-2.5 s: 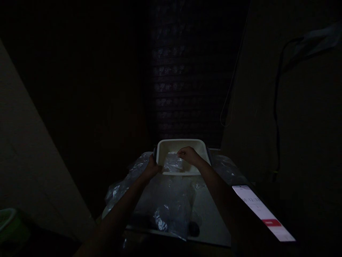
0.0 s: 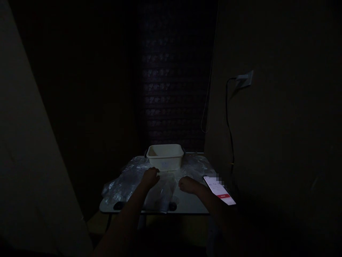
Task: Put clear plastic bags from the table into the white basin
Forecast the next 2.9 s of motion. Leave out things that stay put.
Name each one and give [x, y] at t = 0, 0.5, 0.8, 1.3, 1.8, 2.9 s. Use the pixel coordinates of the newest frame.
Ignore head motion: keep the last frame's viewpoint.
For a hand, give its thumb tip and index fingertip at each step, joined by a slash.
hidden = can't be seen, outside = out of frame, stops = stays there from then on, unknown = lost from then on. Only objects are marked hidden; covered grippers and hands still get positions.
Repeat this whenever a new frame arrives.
clear plastic bag: [162, 190] [159, 189] [159, 188] [159, 185] [162, 179] [179, 176]
left hand: [157, 177]/[158, 173] [148, 177]/[150, 176] [146, 175]/[149, 173] [146, 167]/[149, 163] [156, 160]/[158, 158] [166, 160]/[167, 160]
right hand: [182, 188]/[179, 190] [182, 184]/[180, 186] [182, 184]/[180, 187] [182, 183]/[180, 186] [171, 178]/[171, 166] [191, 162]/[188, 162]

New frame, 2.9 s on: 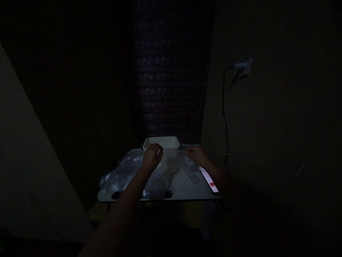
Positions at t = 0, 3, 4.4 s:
clear plastic bag: [175, 166] [185, 175] [180, 176]
right hand: [187, 153]/[184, 153] [206, 169]/[204, 170] [186, 173]/[184, 172]

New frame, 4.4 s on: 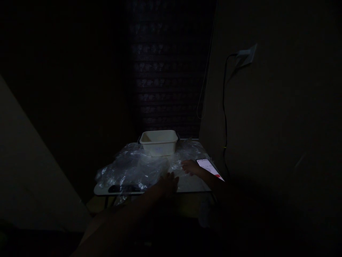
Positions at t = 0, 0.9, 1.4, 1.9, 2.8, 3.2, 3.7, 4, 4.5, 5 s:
clear plastic bag: [178, 170] [179, 170] [179, 170] [179, 170] [183, 172] [184, 171] [184, 173] stops
left hand: [177, 188]/[179, 178] [179, 185]/[176, 180] [178, 183]/[174, 172] unknown
right hand: [183, 167]/[181, 165] [188, 167]/[188, 170] [178, 176]/[177, 168] [176, 179]/[175, 171] [196, 168]/[194, 163] [211, 167]/[213, 170] [204, 177]/[208, 184] [200, 171]/[204, 178] [198, 169]/[201, 177] [191, 173]/[196, 180]

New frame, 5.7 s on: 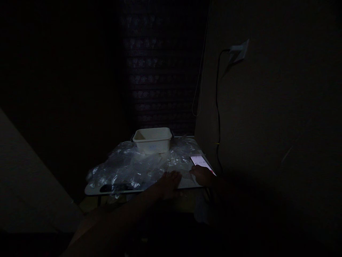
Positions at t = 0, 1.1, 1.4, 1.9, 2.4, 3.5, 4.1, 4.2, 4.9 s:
left hand: [183, 195]/[183, 176] [170, 191]/[173, 171] [170, 176]/[170, 180] [165, 178]/[166, 178] unknown
right hand: [197, 177]/[190, 175] [194, 177]/[195, 181] [193, 171]/[190, 172] [191, 176]/[192, 172] [192, 178]/[191, 168] unknown

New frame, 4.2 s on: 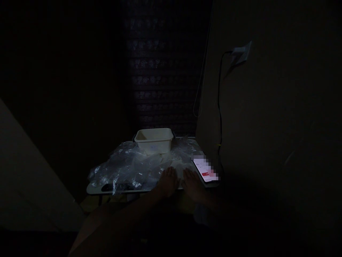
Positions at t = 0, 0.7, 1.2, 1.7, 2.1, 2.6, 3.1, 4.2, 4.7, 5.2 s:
clear plastic bag: [180, 172] [179, 171] [177, 171] [177, 171] [177, 171] [179, 170] [182, 169] [174, 165] [176, 166] [175, 168]
left hand: [179, 180]/[176, 171] [179, 182]/[173, 171] [175, 177]/[170, 169] [178, 181]/[171, 170] [178, 179]/[174, 170] [182, 183]/[178, 169] [185, 186]/[188, 182] [166, 162]/[169, 158] [166, 163]/[170, 158] [164, 164]/[167, 163]
right hand: [181, 182]/[182, 172] [180, 178]/[184, 169] [179, 176]/[179, 166] [180, 179]/[181, 169] [177, 177]/[175, 170] [183, 165]/[180, 163] [193, 154]/[189, 159] [186, 162]/[185, 162] stops

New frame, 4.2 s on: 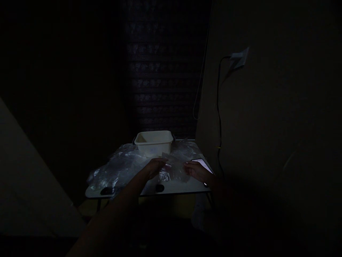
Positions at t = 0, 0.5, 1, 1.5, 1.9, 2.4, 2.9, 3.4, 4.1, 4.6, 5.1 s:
clear plastic bag: [174, 168] [175, 169] [175, 171] [178, 174] [177, 178] [175, 177] [173, 177] [178, 177] stops
left hand: [166, 165]/[168, 161] [166, 166]/[170, 161] [164, 167]/[167, 166] [165, 170]/[167, 169] [164, 177]/[165, 176] [167, 181]/[169, 182] [167, 177]/[169, 178] [178, 187]/[173, 176] [180, 190]/[173, 176] [179, 190]/[173, 175] [177, 195]/[172, 179]
right hand: [185, 165]/[185, 165] [185, 165]/[184, 164] [188, 166]/[186, 165] [189, 167]/[186, 165] [190, 171]/[186, 170] [181, 182]/[180, 182] [179, 182]/[179, 184] [187, 175]/[184, 172] [177, 182]/[175, 173] [185, 178]/[186, 170] [183, 177]/[180, 170]

